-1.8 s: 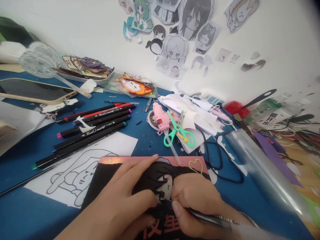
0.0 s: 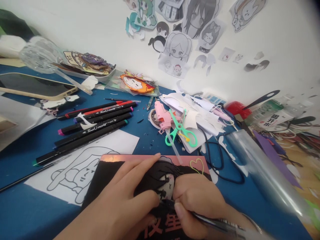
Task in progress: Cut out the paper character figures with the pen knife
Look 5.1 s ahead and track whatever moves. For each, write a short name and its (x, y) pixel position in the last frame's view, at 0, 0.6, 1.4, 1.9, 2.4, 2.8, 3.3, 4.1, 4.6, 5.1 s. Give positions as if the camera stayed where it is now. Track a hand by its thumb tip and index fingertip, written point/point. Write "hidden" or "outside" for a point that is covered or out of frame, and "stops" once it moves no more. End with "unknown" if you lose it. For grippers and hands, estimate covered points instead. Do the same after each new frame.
pen knife with clear barrel: (227, 227) (227, 225) (228, 223) (229, 226) (228, 225) (230, 225) (232, 228) (248, 200) stops
black-haired paper character figure: (162, 183) (162, 183) (162, 183) (162, 182) (162, 182) (161, 182) (162, 183) (157, 205) (158, 208) (158, 210)
left hand: (139, 199)/(149, 210) (138, 199)/(148, 210) (141, 198)/(145, 211) (140, 198)/(149, 211) (141, 199)/(150, 211) (140, 199)/(148, 210) (142, 198)/(150, 210) (127, 221)/(164, 199) outside/(172, 203) outside/(167, 208)
right hand: (174, 199)/(194, 225) (175, 196)/(188, 221) (180, 189)/(186, 209) (178, 190)/(186, 216) (173, 195)/(192, 210) (180, 189)/(185, 211) (182, 192)/(189, 218) (191, 179)/(202, 201) (190, 177)/(201, 200) (189, 180)/(201, 199)

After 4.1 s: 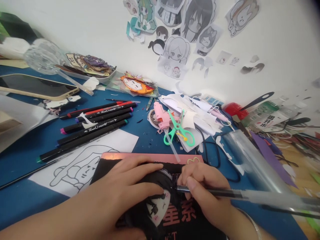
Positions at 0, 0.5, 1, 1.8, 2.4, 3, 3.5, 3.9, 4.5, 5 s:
pen knife with clear barrel: (240, 195) (239, 195) (241, 196) (230, 219) (228, 218) (227, 219) (226, 223) (226, 222) (227, 224) (227, 225)
black-haired paper character figure: (155, 201) (156, 205) (156, 207) (157, 205) (157, 207) stops
left hand: (126, 217)/(162, 195) outside/(169, 200) outside/(164, 205) outside/(152, 208) outside/(150, 211) outside/(149, 211) outside/(150, 211) outside/(149, 209) outside/(149, 212) outside/(149, 212)
right hand: (187, 176)/(197, 197) (186, 174)/(197, 195) (186, 177)/(197, 195) (176, 192)/(189, 212) (175, 194)/(193, 209) (177, 198)/(192, 214) (175, 198)/(187, 216) (176, 198)/(190, 216) (176, 199)/(189, 220) (176, 197)/(187, 221)

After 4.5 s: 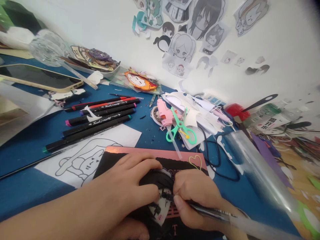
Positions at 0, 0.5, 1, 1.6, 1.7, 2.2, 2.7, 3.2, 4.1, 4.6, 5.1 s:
left hand: (141, 237)/(150, 205) (143, 237)/(151, 205) (143, 238)/(150, 205) (143, 235)/(151, 206) (141, 234)/(152, 205) (137, 229)/(151, 204) (139, 233)/(151, 205) (142, 237)/(152, 204) stops

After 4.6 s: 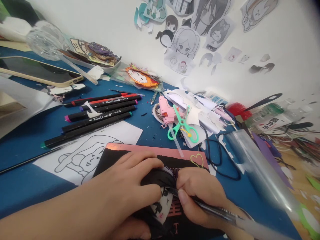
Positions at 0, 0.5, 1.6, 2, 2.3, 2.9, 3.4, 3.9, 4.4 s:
pen knife with clear barrel: (230, 218) (230, 216) (229, 217) (229, 217) (230, 218) (246, 224) (217, 235) stops
left hand: (143, 234)/(152, 203) (142, 233)/(152, 204) (140, 224)/(152, 203) (140, 225)/(152, 204) (143, 227)/(153, 203) (143, 225)/(153, 200) (149, 226)/(156, 198) (147, 228)/(155, 199) (148, 225)/(156, 196)
right hand: (182, 187)/(194, 211) (180, 187)/(192, 209) (181, 188)/(193, 212) (180, 189)/(192, 213) (181, 188)/(192, 212) (193, 192)/(203, 216) (174, 205)/(179, 229) stops

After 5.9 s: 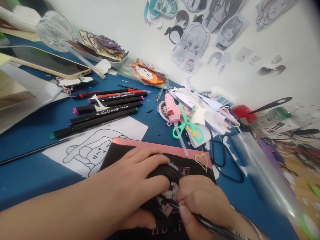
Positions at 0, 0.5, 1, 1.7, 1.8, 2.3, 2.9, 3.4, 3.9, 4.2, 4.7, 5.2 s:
pen knife with clear barrel: (222, 231) (233, 229) (230, 229) (232, 229) (233, 229) (232, 228) (232, 229) stops
left hand: (153, 218)/(160, 194) (146, 215)/(156, 196) (147, 216)/(155, 195) (148, 214)/(156, 194) (147, 213)/(155, 196) (147, 211)/(155, 194) (149, 213)/(156, 194) (148, 210)/(155, 195) (148, 214)/(154, 199) (145, 214)/(155, 198) (147, 211)/(156, 196) (147, 212)/(154, 197)
right hand: (181, 199)/(186, 224) (182, 201)/(190, 224) (181, 202)/(190, 227) (181, 201)/(193, 227) (181, 199)/(195, 229) (181, 197)/(190, 226) (181, 200)/(194, 225) (184, 203)/(198, 226) (182, 207)/(193, 229) (182, 204)/(194, 230) (185, 202)/(197, 229) (184, 201)/(198, 228)

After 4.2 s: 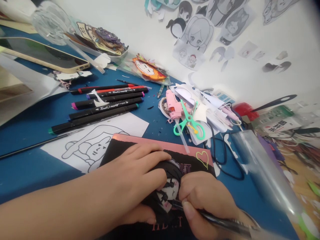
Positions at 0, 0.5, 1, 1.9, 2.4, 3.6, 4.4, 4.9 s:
pen knife with clear barrel: (234, 227) (235, 226) (236, 226) (235, 226) (245, 216) (241, 215) (240, 215) (243, 213)
black-haired paper character figure: (166, 189) (166, 189) (166, 189) (165, 189) (161, 197) (160, 199) stops
left hand: (145, 210)/(156, 194) (147, 207)/(156, 192) (147, 207)/(154, 193) (148, 209)/(156, 190) (137, 217)/(161, 195) (142, 214)/(163, 201) (141, 212)/(160, 201) (139, 212)/(159, 201)
right hand: (183, 201)/(195, 226) (186, 198)/(198, 225) (185, 198)/(199, 224) (185, 202)/(203, 226) (189, 193)/(204, 213) (185, 195)/(192, 206) (185, 196)/(201, 211) (183, 192)/(205, 211)

